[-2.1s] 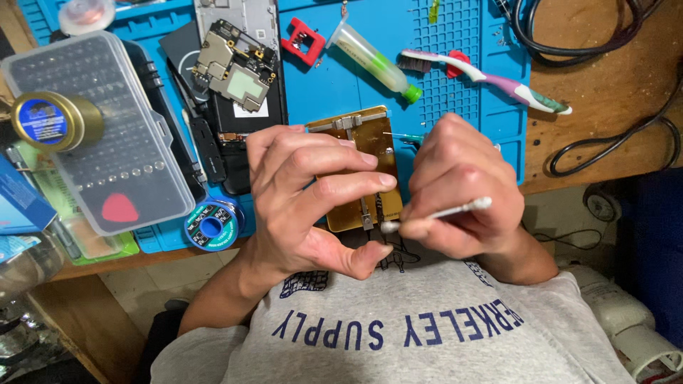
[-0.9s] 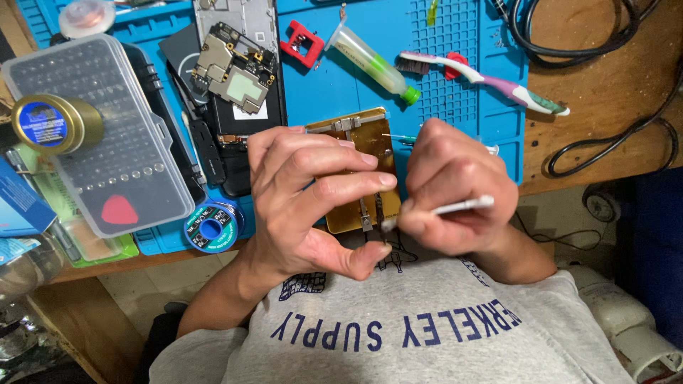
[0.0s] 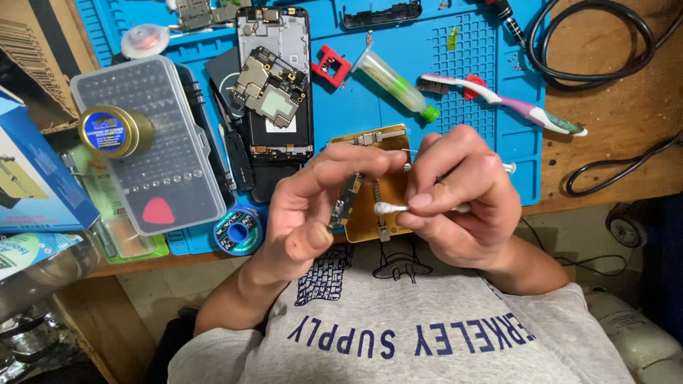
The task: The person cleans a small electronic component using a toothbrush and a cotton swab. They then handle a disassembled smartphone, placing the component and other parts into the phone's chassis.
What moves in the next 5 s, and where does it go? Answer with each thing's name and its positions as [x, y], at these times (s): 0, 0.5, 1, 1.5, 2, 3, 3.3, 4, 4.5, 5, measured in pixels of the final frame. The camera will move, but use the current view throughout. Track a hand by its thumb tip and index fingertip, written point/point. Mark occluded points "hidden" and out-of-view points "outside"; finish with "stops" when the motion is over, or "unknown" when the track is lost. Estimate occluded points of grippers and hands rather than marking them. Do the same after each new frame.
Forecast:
white cotton swab: [425, 208] [394, 219] [388, 229] [342, 241] [333, 242] [340, 211] [385, 184] [459, 140] [449, 132] [449, 132]
small narrow circuit board: [345, 201] [359, 210] [351, 232] [323, 277] [323, 266] [323, 246] [254, 226] [240, 209] [254, 211] [292, 231]
left hand: [321, 228]/[381, 168] [346, 250]/[386, 177] [359, 266]/[362, 193] [334, 287]/[309, 251] [337, 286]/[328, 280] [330, 276]/[322, 212] [271, 262]/[234, 199] [258, 250]/[216, 179] [282, 238]/[229, 191] [308, 244]/[275, 213]
right hand: [402, 212]/[423, 201] [384, 227]/[404, 212] [404, 229]/[420, 213] [359, 275]/[347, 247] [344, 263]/[352, 251] [343, 221]/[341, 224] [433, 153]/[419, 122] [455, 134]/[453, 124] [422, 165]/[437, 172] [301, 249]/[315, 235]

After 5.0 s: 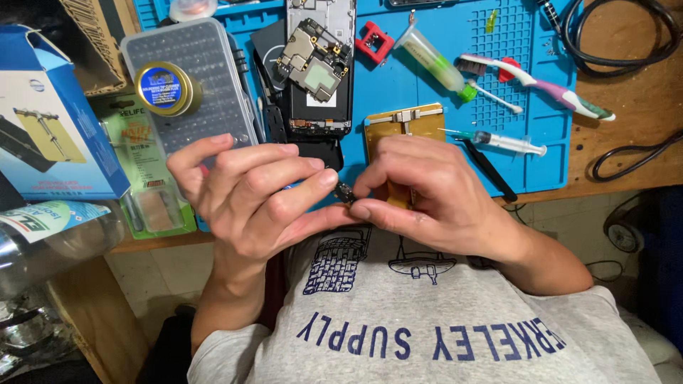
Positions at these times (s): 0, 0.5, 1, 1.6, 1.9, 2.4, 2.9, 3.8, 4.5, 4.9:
small narrow circuit board: [344, 193] [325, 198] [298, 211] [355, 172] [403, 159] [543, 101] [591, 95] [571, 94] [497, 101] [504, 102]
phone motherboard with metal shields: [313, 60] [313, 60] [316, 66] [369, 113] [394, 129] [486, 89] [511, 90] [511, 87] [493, 82] [493, 84]
open phone chassis: [321, 64] [321, 64] [321, 64] [321, 64] [321, 64] [321, 64] [325, 57] [305, 72] [218, 142] [214, 138]
left hand: [359, 206]/[330, 173] [347, 211]/[316, 177] [332, 221]/[290, 191] [372, 187]/[327, 126] [404, 170]/[372, 120] [367, 118]/[294, 15] [342, 102]/outside [320, 114]/[246, 17] [224, 191]/[169, 111] [268, 150]/[235, 150]
right hand: [353, 209]/[363, 200] [341, 118]/[356, 83] [325, 90]/[347, 44] [393, 130]/[428, 101] [392, 155]/[427, 127] [497, 109]/[542, 55] [532, 111]/[578, 57] [528, 108]/[576, 55] [504, 104]/[550, 54] [504, 105]/[550, 54]

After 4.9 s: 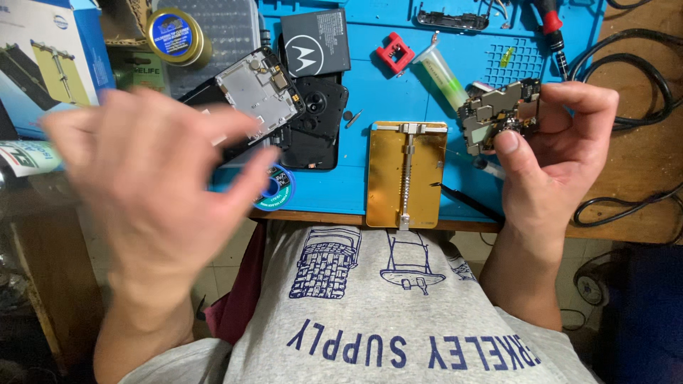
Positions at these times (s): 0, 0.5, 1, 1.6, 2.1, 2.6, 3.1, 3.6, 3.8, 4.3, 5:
small narrow circuit board: [508, 126] [511, 129] [499, 126] [505, 127] [510, 128] hidden hidden hidden [299, 153] hidden hidden
phone motherboard with metal shields: [498, 114] [490, 117] [485, 118] [485, 121] [483, 123] [456, 126] [361, 144] [369, 155] [371, 145] [343, 157] [329, 142]
gray Motorola battery: [315, 44] [315, 44] [315, 44] [339, 74] [337, 63] [333, 67] stops
black plastic inner frame cover: [316, 111] [316, 111] [336, 134] hidden hidden [264, 224] [265, 214] [281, 205] [283, 213] [279, 182] [266, 198]
left hand: [277, 133]/[246, 125] [292, 147]/[301, 192] [327, 170]/[327, 210] [342, 126]/[380, 104] [344, 147]/[383, 98] [267, 289]/[223, 173] [252, 232]/[245, 161] [274, 233]/[266, 148] [277, 235]/[264, 156] [276, 217]/[256, 136] [266, 235]/[236, 154]
right hand: [506, 134]/[555, 97] [500, 135]/[550, 103] [494, 136]/[544, 103] [494, 138]/[544, 106] [494, 143]/[543, 109] [455, 139]/[502, 108] [355, 157]/[363, 119] [349, 159]/[364, 132] [361, 152]/[377, 125] [339, 162]/[349, 168] [333, 147]/[349, 134]

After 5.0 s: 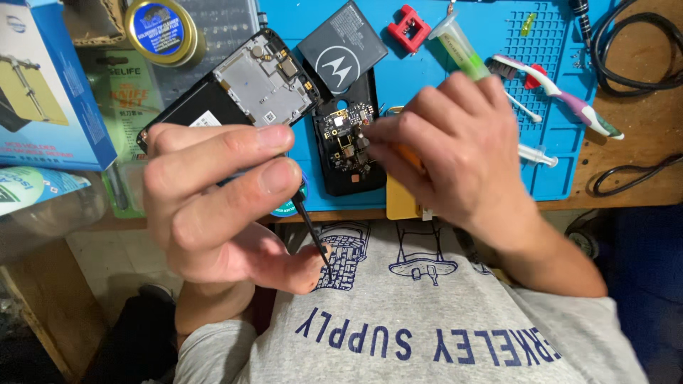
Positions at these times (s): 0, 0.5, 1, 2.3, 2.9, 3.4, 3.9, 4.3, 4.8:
gray Motorola battery: [341, 49] [338, 60] hidden hidden hidden hidden [462, 258] [477, 258] [458, 233]
black plastic inner frame cover: [307, 219] [308, 215] [306, 218] [308, 246] [294, 245] [290, 251] [333, 187] [372, 174] [293, 174]
left hand: [317, 263]/[275, 176] [318, 271]/[282, 175] [318, 271]/[279, 170] [298, 280]/[285, 220] [281, 287]/[267, 226] [287, 302]/[266, 229] [347, 230]/[310, 144] [377, 155]/[402, 103] [332, 229]/[274, 121]
right hand: [360, 145]/[375, 129] [361, 90]/[331, 22] unknown

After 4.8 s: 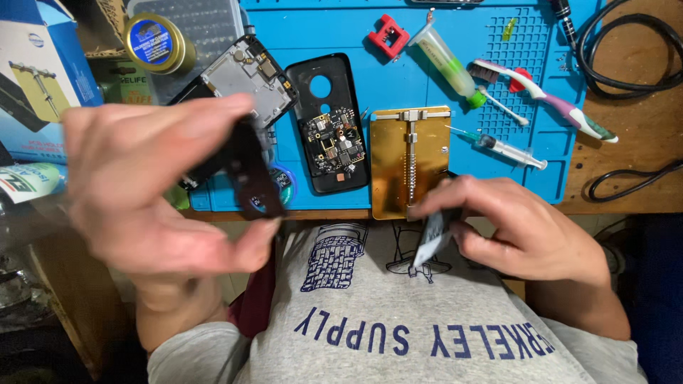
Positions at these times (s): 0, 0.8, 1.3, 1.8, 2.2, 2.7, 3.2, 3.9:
gray Motorola battery: [435, 235] [396, 170] [398, 162] [407, 152] [410, 162] [404, 158] [397, 194] [204, 109]
black plastic inner frame cover: [248, 171] [206, 229] [212, 219] [213, 205] [204, 211] [155, 179] [106, 179] [111, 184]
left hand: [284, 220]/[232, 124] [231, 282]/[143, 238] [227, 266]/[154, 231] [230, 248]/[160, 215] [227, 259]/[141, 224] [217, 224]/[62, 190] [178, 205]/outside [94, 205]/outside
right hand: [451, 232]/[419, 215] [428, 173]/[403, 129] [429, 149]/[422, 115] [393, 172]/[410, 113] [398, 167]/[421, 136] [398, 159]/[426, 127] [405, 144]/[409, 127] [256, 117]/[223, 43]

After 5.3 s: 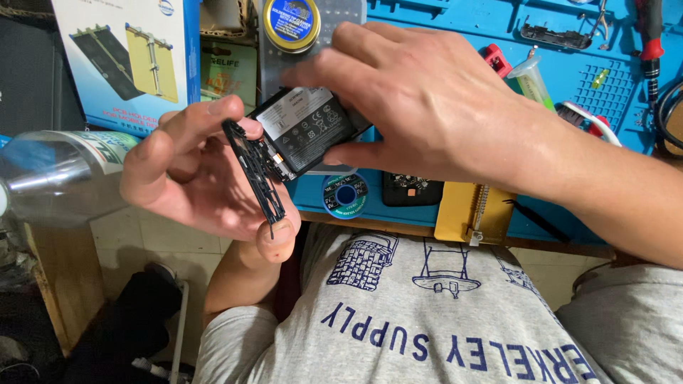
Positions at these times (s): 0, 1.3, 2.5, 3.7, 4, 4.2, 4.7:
open phone chassis: [320, 115] [320, 115] [344, 92] [351, 95] [352, 96] [353, 96] [361, 100]
gray Motorola battery: [306, 126] [339, 109] [337, 110] [338, 112] [337, 113] [336, 114] [341, 118]
black plastic inner frame cover: [254, 173] [459, 118] [419, 156] [543, 96] [542, 93] [542, 91] [542, 87]
black phone back cover: [412, 190] [412, 190] [412, 190] [412, 190] [422, 139] [420, 150] [444, 144]
left hand: [277, 219]/[153, 141] [358, 161]/[324, 128] [352, 144]/[306, 94] [332, 147]/[306, 100] [332, 145]/[305, 101] [331, 144]/[307, 102] [352, 171]/[319, 120]
right hand: [327, 158]/[300, 75] [495, 121]/[506, 120] [417, 186]/[435, 114] [505, 37]/[501, 33] [438, 86]/[460, 58] [447, 87]/[466, 73] [506, 97]/[516, 82]

